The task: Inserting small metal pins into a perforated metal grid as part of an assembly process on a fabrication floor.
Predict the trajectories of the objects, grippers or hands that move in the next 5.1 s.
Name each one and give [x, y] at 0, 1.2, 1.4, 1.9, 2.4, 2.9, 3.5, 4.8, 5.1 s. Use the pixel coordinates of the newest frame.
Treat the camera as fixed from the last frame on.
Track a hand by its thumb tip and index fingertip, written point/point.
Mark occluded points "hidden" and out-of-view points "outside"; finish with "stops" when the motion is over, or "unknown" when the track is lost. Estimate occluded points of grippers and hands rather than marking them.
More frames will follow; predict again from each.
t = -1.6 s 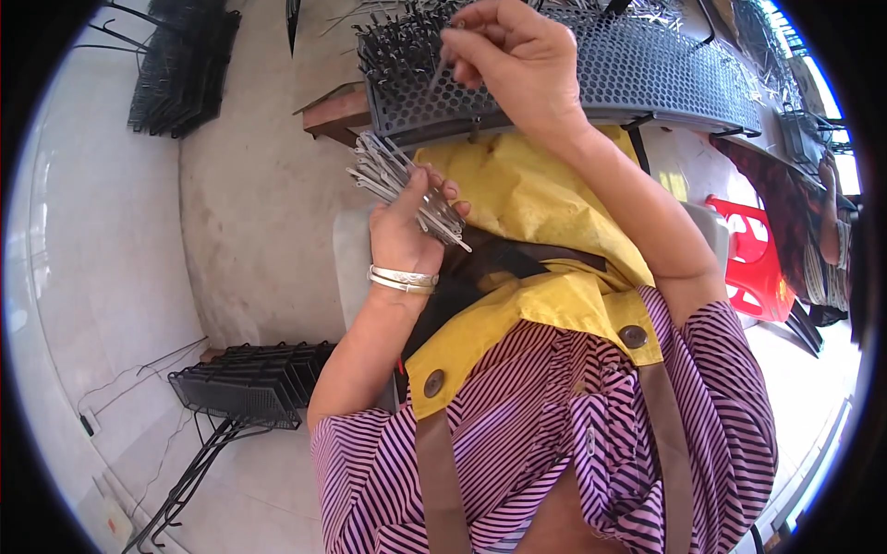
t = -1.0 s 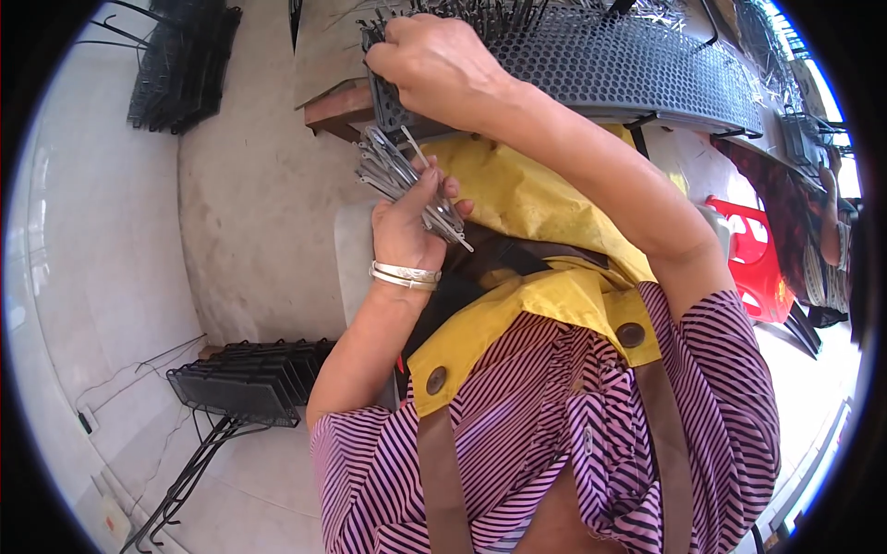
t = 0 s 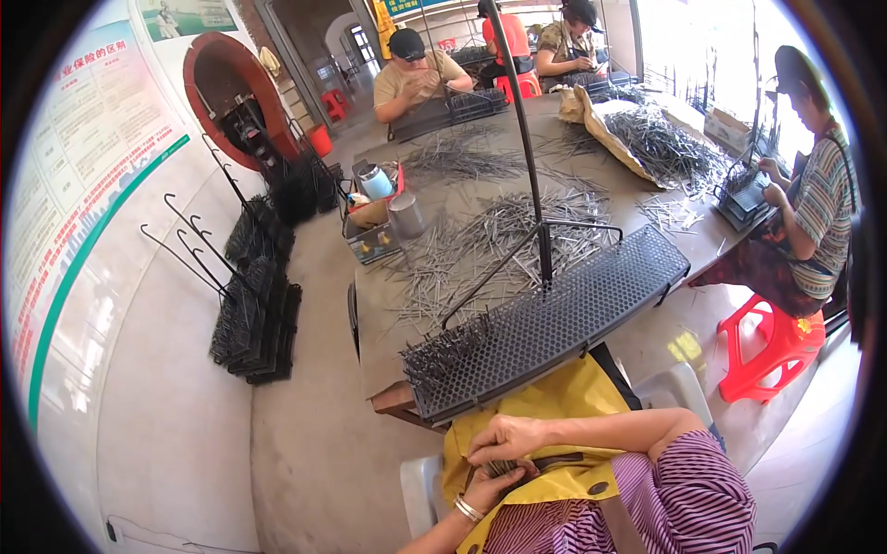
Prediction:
bundle of thin metal pins: [500, 468] [469, 447] [472, 448] [484, 454] [483, 456] [483, 470] [446, 451] stops
thin metal pin: hidden hidden hidden hidden [504, 442] [457, 371] [424, 373] hidden hidden
left hand: [521, 470]/[527, 465] [487, 447]/[492, 441] [491, 448]/[496, 444] [502, 455]/[507, 449] [497, 455]/[503, 447] [501, 471]/[509, 471] [458, 448]/[464, 454] stops
right hand: [474, 460]/[477, 458] [486, 425]/[485, 422] [489, 422]/[488, 421] [498, 425]/[502, 432] [499, 426]/[496, 425] [469, 352]/[464, 347] [423, 362]/[431, 357] [404, 405]/[407, 383] [444, 416]/[448, 402]

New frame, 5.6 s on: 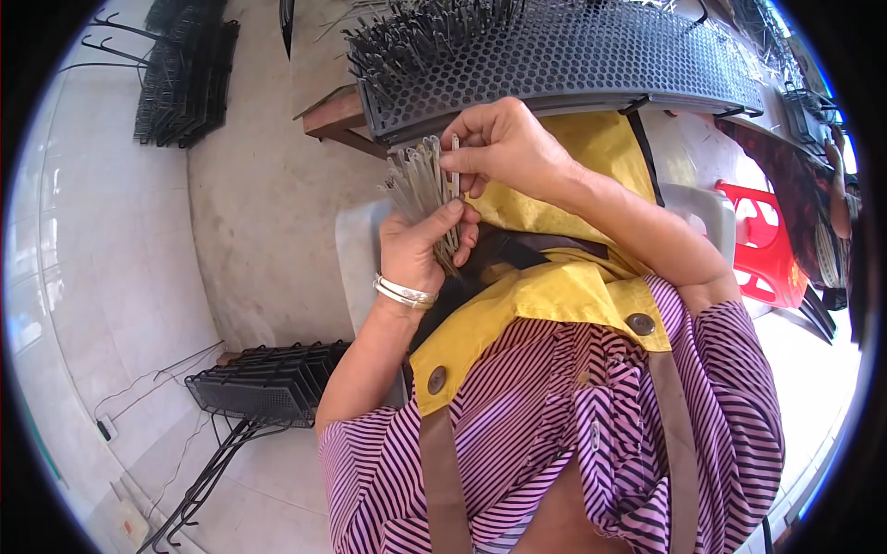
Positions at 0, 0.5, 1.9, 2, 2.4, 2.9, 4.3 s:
bundle of thin metal pins: [427, 194] [409, 198] stops
thin metal pin: [455, 166] [483, 73] [420, 70] [424, 62] [439, 64] [457, 63] [425, 54]
left hand: [452, 199]/[457, 195] [425, 193]/[440, 191] [433, 192]/[449, 196] stops
right hand: [445, 154]/[446, 156] [515, 32]/[499, 39] [458, 45]/[445, 42] [464, 37]/[449, 35] [478, 26]/[465, 24] [478, 23]/[469, 20] [452, 15]/[444, 4]

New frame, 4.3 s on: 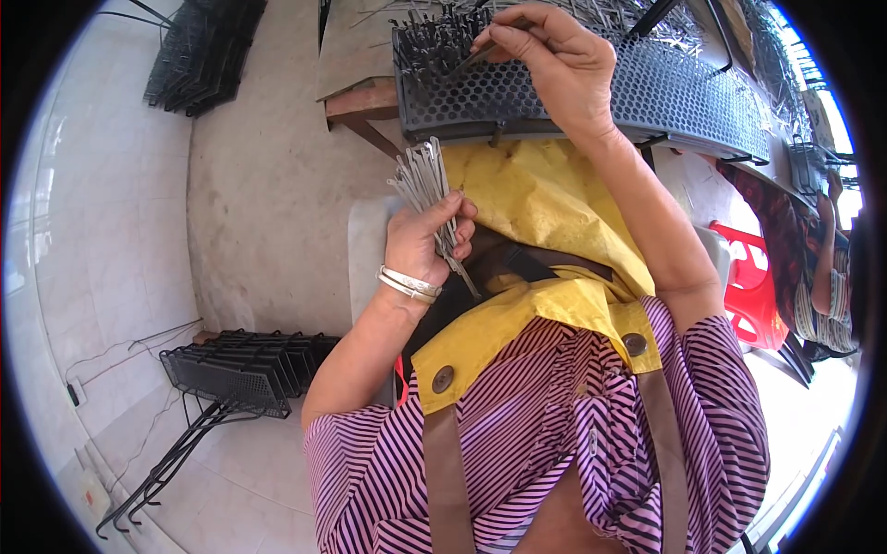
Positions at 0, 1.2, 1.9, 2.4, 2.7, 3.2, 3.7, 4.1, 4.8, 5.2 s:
bundle of thin metal pins: [431, 195] [433, 188] [417, 194] [415, 194] [416, 192] [430, 189] [432, 194] [446, 194] [479, 229] [461, 212]
thin metal pin: hidden [462, 156] [432, 72] hidden hidden hidden hidden hidden hidden hidden
thin metal pin: hidden hidden hidden hidden hidden hidden hidden [477, 157] [499, 45] hidden
left hand: [451, 194]/[459, 199] [468, 201]/[464, 198] [443, 192]/[447, 199] [443, 193]/[447, 196] [446, 193]/[448, 196] [457, 196]/[461, 203] [461, 203]/[464, 203] [473, 205]/[479, 215] [500, 241]/[510, 229] [486, 221]/[491, 216]
right hand: [506, 27]/[500, 15] [464, 134]/[455, 126] [455, 56]/[447, 40] [442, 59]/[440, 55] [435, 76]/[438, 73] [427, 65]/[432, 61] [416, 121]/[432, 75] [475, 134]/[472, 124] [516, 23]/[527, 10] [482, 68]/[473, 49]

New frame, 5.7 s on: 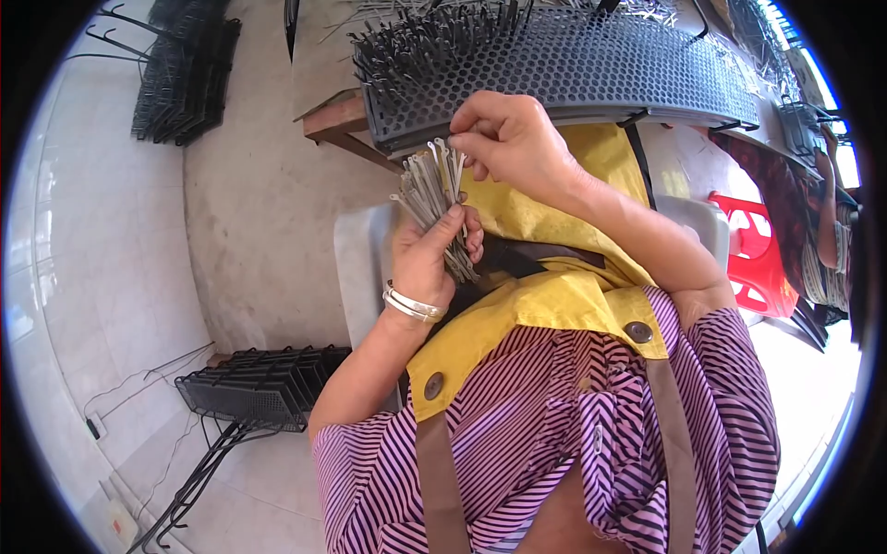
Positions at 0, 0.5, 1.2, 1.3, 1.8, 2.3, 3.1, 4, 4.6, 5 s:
bundle of thin metal pins: [438, 205] [429, 203] [421, 204] [425, 204] [416, 205] stops
thin metal pin: [459, 173] [468, 59] hidden hidden hidden hidden hidden hidden hidden hidden
thin metal pin: hidden hidden [440, 172] [445, 175] [450, 54] hidden hidden hidden hidden hidden
thin metal pin: hidden hidden hidden hidden hidden [429, 171] [466, 65] hidden hidden hidden
thin metal pin: hidden hidden hidden hidden hidden hidden hidden [427, 174] [445, 84] hidden
left hand: [456, 208]/[463, 201] [450, 209]/[453, 198] [441, 206]/[444, 197] [444, 206]/[449, 199] [434, 203]/[439, 197] [430, 202]/[437, 195] [439, 204]/[442, 197] [438, 206]/[438, 193] [425, 201]/[430, 188] [435, 203]/[433, 187]
right hand: [457, 141]/[461, 142] [504, 29]/[506, 19] [438, 136]/[441, 116] [444, 156]/[442, 148] [472, 30]/[481, 19] [425, 80]/[410, 63] [493, 28]/[498, 23] [420, 86]/[415, 73] [465, 49]/[466, 42] [430, 84]/[405, 68]

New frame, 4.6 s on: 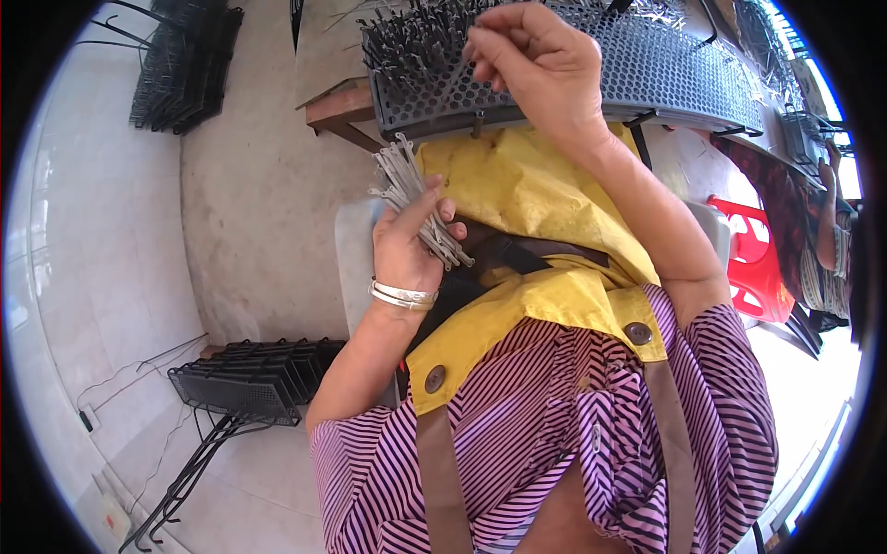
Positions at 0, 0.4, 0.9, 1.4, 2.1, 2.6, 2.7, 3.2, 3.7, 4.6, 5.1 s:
bundle of thin metal pins: [416, 198] [416, 201] [411, 201] [450, 217] [444, 203] [423, 197] [421, 198] [432, 198] [435, 201] stops
thin metal pin: hidden [430, 168] [445, 152] hidden hidden hidden hidden hidden hidden hidden hidden
thin metal pin: hidden hidden hidden hidden hidden [452, 127] [450, 97] [397, 82] [390, 104] hidden hidden
left hand: [429, 193]/[433, 181] [438, 195]/[437, 180] [435, 192]/[434, 184] [473, 213]/[474, 208] [465, 207]/[472, 199] [434, 192]/[451, 189] [429, 190]/[448, 186] [446, 199]/[460, 195] [449, 198]/[464, 198] [452, 200]/[466, 197] [455, 205]/[468, 201]
right hand: [478, 40]/[478, 34] [439, 74]/[414, 58] [439, 114]/[436, 110] [418, 54]/[408, 50] [409, 103]/[401, 86] [464, 79]/[464, 77] [471, 50]/[471, 45] [426, 59]/[418, 46] [421, 76]/[417, 59] [389, 68]/[409, 68] [374, 52]/[411, 52]

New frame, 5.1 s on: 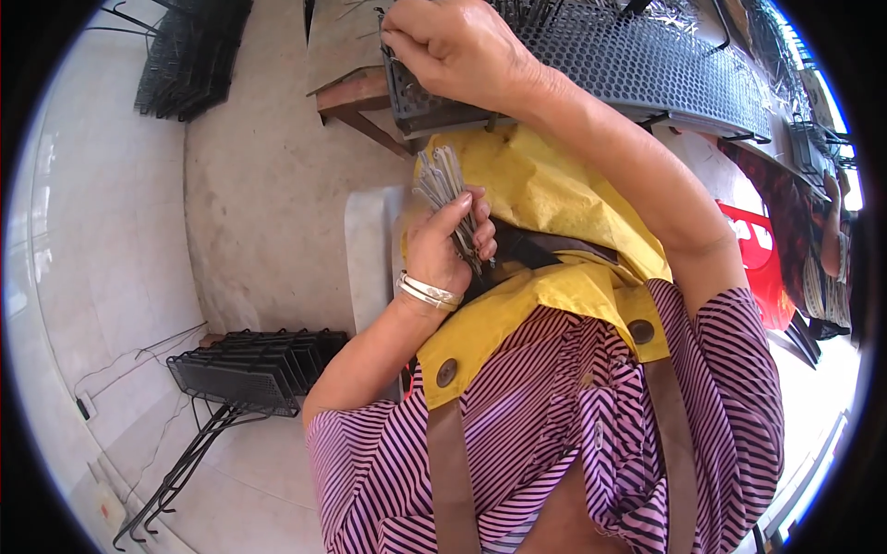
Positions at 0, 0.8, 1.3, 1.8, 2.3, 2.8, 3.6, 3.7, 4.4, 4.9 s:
bundle of thin metal pins: [449, 198] [461, 196] [459, 192] [449, 189] [430, 187] [431, 184] [431, 190] [433, 189] [436, 184] [465, 197]
thin metal pin: hidden hidden hidden [460, 159] [471, 110] [401, 59] hidden hidden hidden hidden
left hand: [466, 198]/[479, 194] [476, 199]/[491, 201] [476, 199]/[492, 199] [463, 189]/[484, 188] [436, 179]/[460, 180] [443, 181]/[464, 182] [445, 186]/[463, 185] [445, 186]/[463, 185] [450, 186]/[471, 188] [482, 194]/[498, 198]
right hand: [393, 40]/[430, 42] [442, 70]/[445, 58] [408, 70]/[417, 62] [460, 135]/[460, 137] [491, 58]/[486, 51] [417, 19]/[417, 7] [372, 89]/[395, 64] [368, 92]/[388, 65] [443, 82]/[436, 63] [494, 155]/[495, 156]

